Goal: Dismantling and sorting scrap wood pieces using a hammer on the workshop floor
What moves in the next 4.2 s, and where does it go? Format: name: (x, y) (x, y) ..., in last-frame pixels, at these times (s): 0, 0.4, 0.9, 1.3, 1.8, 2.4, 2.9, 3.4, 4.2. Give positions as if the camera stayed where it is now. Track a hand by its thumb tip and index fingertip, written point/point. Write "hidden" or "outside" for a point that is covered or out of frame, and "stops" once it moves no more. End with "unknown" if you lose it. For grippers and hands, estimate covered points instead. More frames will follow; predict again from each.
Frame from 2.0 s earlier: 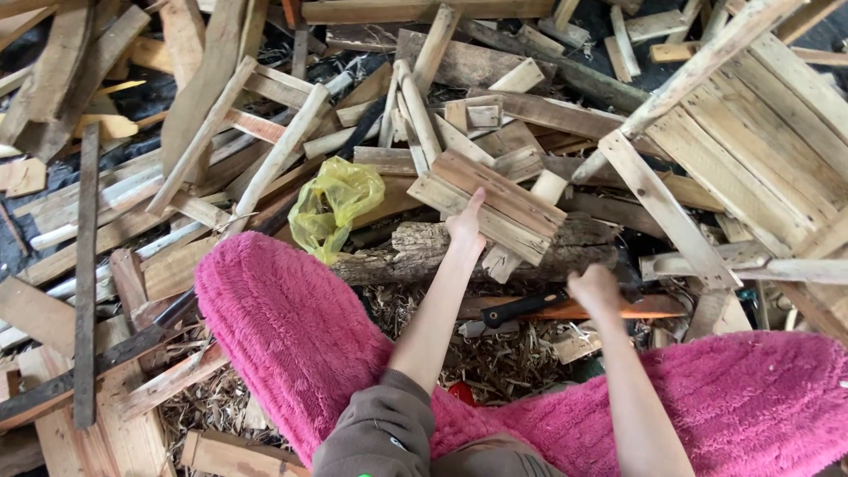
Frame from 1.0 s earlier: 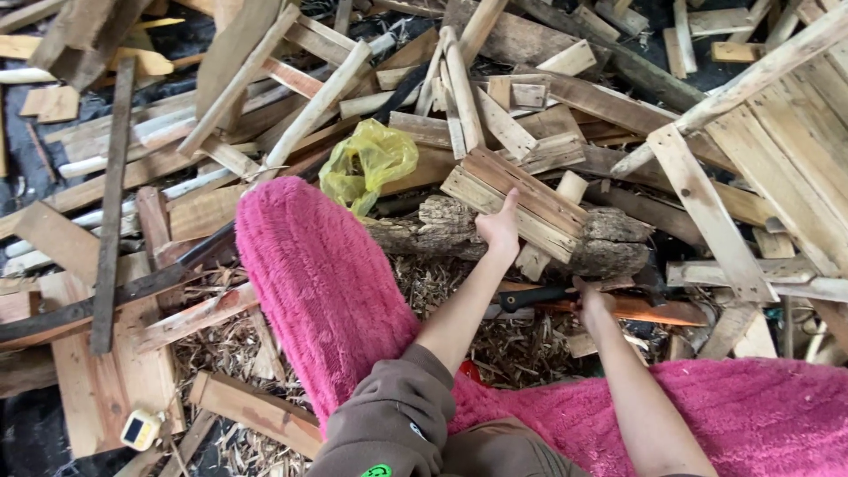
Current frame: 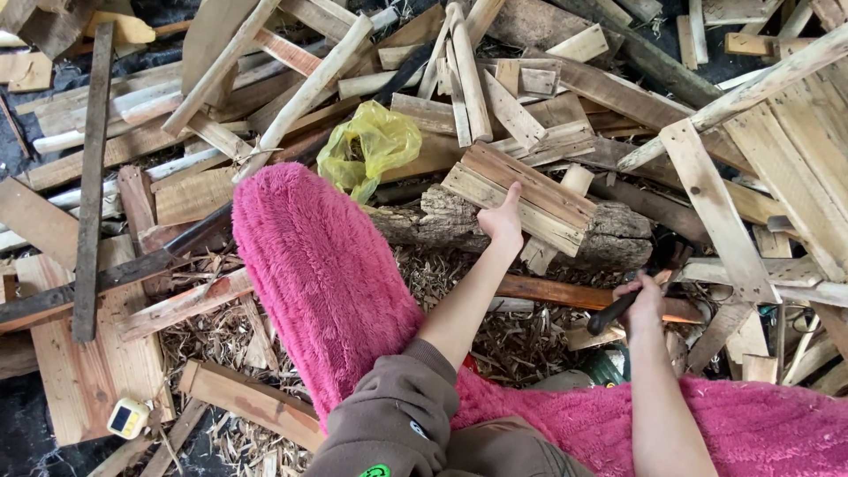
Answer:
claw hammer with black grip: (639, 289) (653, 292) (611, 273) (606, 285) (598, 271) (611, 270) (614, 284) (612, 287) (616, 268)
right hand: (640, 271)/(645, 278) (644, 277)/(644, 283) (607, 270)/(623, 236) (598, 271)/(604, 242) (587, 255)/(591, 238) (606, 258)/(608, 240) (607, 267)/(616, 235) (604, 268)/(611, 250) (608, 252)/(617, 236)

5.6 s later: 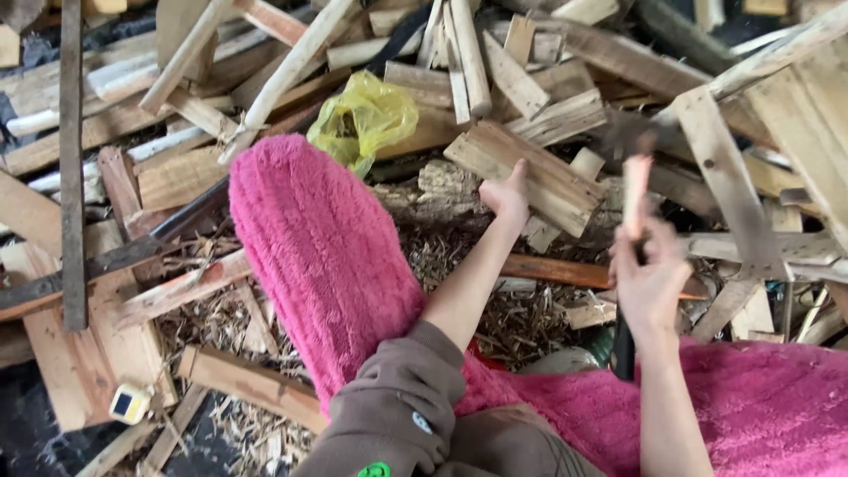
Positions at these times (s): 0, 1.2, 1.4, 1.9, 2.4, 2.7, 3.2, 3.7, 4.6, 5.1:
claw hammer with black grip: (632, 241) (642, 231) (603, 255) (611, 267) (600, 271) (639, 252) (634, 249) (601, 258) (560, 265) (560, 265)
two short planks nailed to a crosspiece: (527, 179) (523, 178) (516, 185) (522, 184) (519, 185) (523, 183) (526, 168) (568, 129) (585, 126) (578, 125)
left hand: (527, 160)/(508, 177) (531, 159)/(502, 185) (525, 165)/(500, 186) (524, 165)/(502, 183) (495, 156)/(496, 183) (530, 166)/(505, 184) (525, 153)/(497, 161) (536, 108)/(541, 101) (583, 117)/(578, 104) (552, 131)/(544, 81)
right hand: (627, 229)/(628, 222) (634, 216)/(643, 208) (592, 240)/(596, 226) (602, 246)/(604, 236) (588, 250)/(592, 240) (636, 235)/(644, 219) (621, 234)/(631, 225) (580, 256)/(601, 245) (650, 239)/(638, 234) (628, 247)/(624, 231)

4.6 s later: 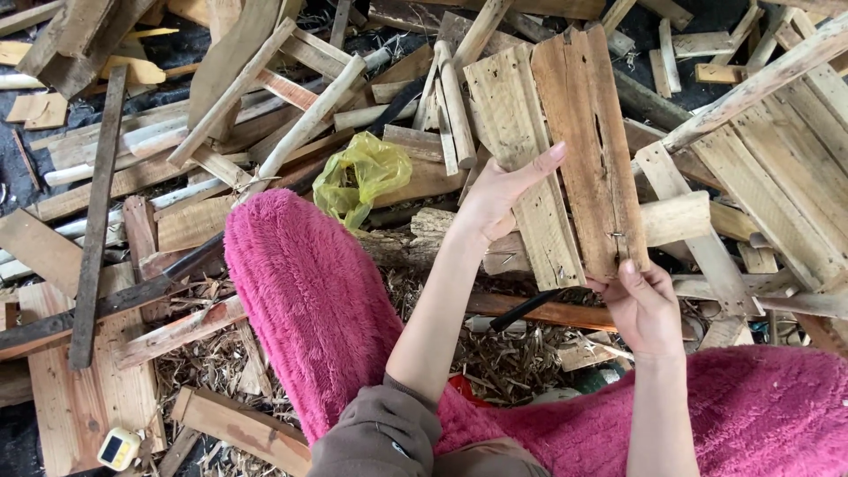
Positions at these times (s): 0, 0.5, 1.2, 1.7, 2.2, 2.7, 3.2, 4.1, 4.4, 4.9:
two short planks nailed to a crosspiece: (563, 166) (556, 164) (467, 225) (531, 244) (603, 284) (605, 290) (582, 211) (596, 207) (602, 212) (617, 220)
left hand: (557, 156)/(554, 146) (533, 168)/(526, 130) (428, 140)/(443, 179) (495, 136)/(521, 168) (554, 224)/(591, 222) (585, 299)/(574, 274) (581, 214)/(563, 202) (597, 214)/(574, 191) (598, 223)/(596, 204) (615, 242)/(617, 202)
right hand: (635, 267)/(623, 263) (610, 271)/(605, 257) (599, 277)/(621, 224) (659, 238)/(643, 230) (700, 264)/(694, 261) (678, 261)/(669, 250) (770, 256)/(741, 243) (603, 268)/(608, 250) (588, 276)/(598, 256) (582, 285)/(581, 281)

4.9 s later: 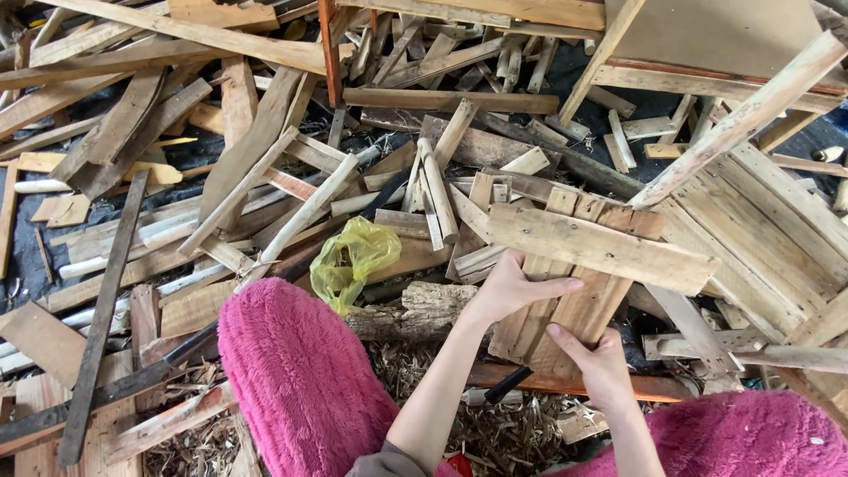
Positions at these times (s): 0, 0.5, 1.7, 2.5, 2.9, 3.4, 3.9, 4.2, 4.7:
two short planks nailed to a crosspiece: (576, 272) (639, 337) (673, 279) (565, 258) (562, 259) (552, 256) (553, 265) (542, 270) (509, 281)
left hand: (571, 291)/(570, 255) (592, 335)/(594, 320) (698, 341)/(666, 259) (556, 290)/(554, 264) (558, 282)/(550, 261) (555, 275)/(542, 254) (550, 281)/(539, 260) (514, 301)/(496, 287) (501, 336)/(495, 331)
right hand: (557, 334)/(557, 330) (569, 345)/(578, 322) (603, 298)/(633, 283) (615, 295)/(601, 286) (606, 298)/(590, 287) (586, 295)/(573, 289) (518, 320)/(558, 283) (507, 299)/(538, 287) (489, 321)/(514, 310)

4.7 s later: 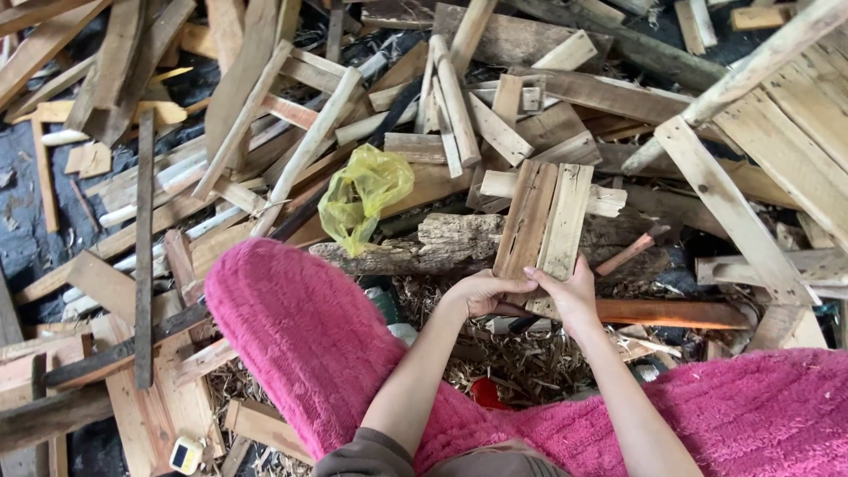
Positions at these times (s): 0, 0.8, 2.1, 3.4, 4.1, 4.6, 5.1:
claw hammer with black grip: (599, 270) (591, 275) (605, 277) (599, 266) (587, 271) (591, 256) (611, 244)
two short planks nailed to a crosspiece: (546, 223) (535, 240) (525, 269) stops
left hand: (534, 287)/(530, 277) (541, 293)/(526, 286) (523, 327)/(521, 325) (529, 325)/(528, 319) (525, 327)/(522, 317) (529, 320)/(515, 320) (532, 321)/(520, 318)
right hand: (520, 271)/(551, 255) (578, 280)/(591, 283) (603, 294)/(621, 255) (602, 298)/(621, 259) (582, 309)/(581, 296) (578, 299)/(588, 271) (585, 296)/(584, 285)

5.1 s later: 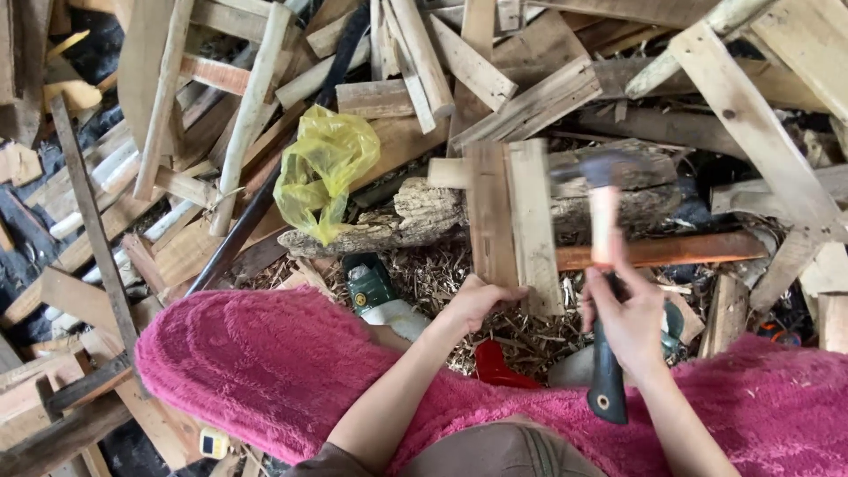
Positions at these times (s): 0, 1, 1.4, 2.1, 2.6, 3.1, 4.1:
claw hammer with black grip: (606, 278) (658, 218) (635, 159) stops
two short planks nailed to a crosspiece: (513, 221) (511, 233) (530, 257) (553, 276) (575, 267) (617, 256) (558, 248)
left hand: (531, 286)/(519, 279) (492, 303)/(489, 278) (474, 341)/(500, 309) (488, 368)/(523, 329) (520, 367)/(532, 313) (540, 332)/(522, 260) (556, 323)/(516, 233)
right hand: (587, 270)/(585, 257) (652, 241)/(663, 196) (634, 241)/(648, 210) (643, 259)/(641, 232) (681, 269)/(698, 239) (740, 259)/(709, 227) (603, 294)/(606, 267)

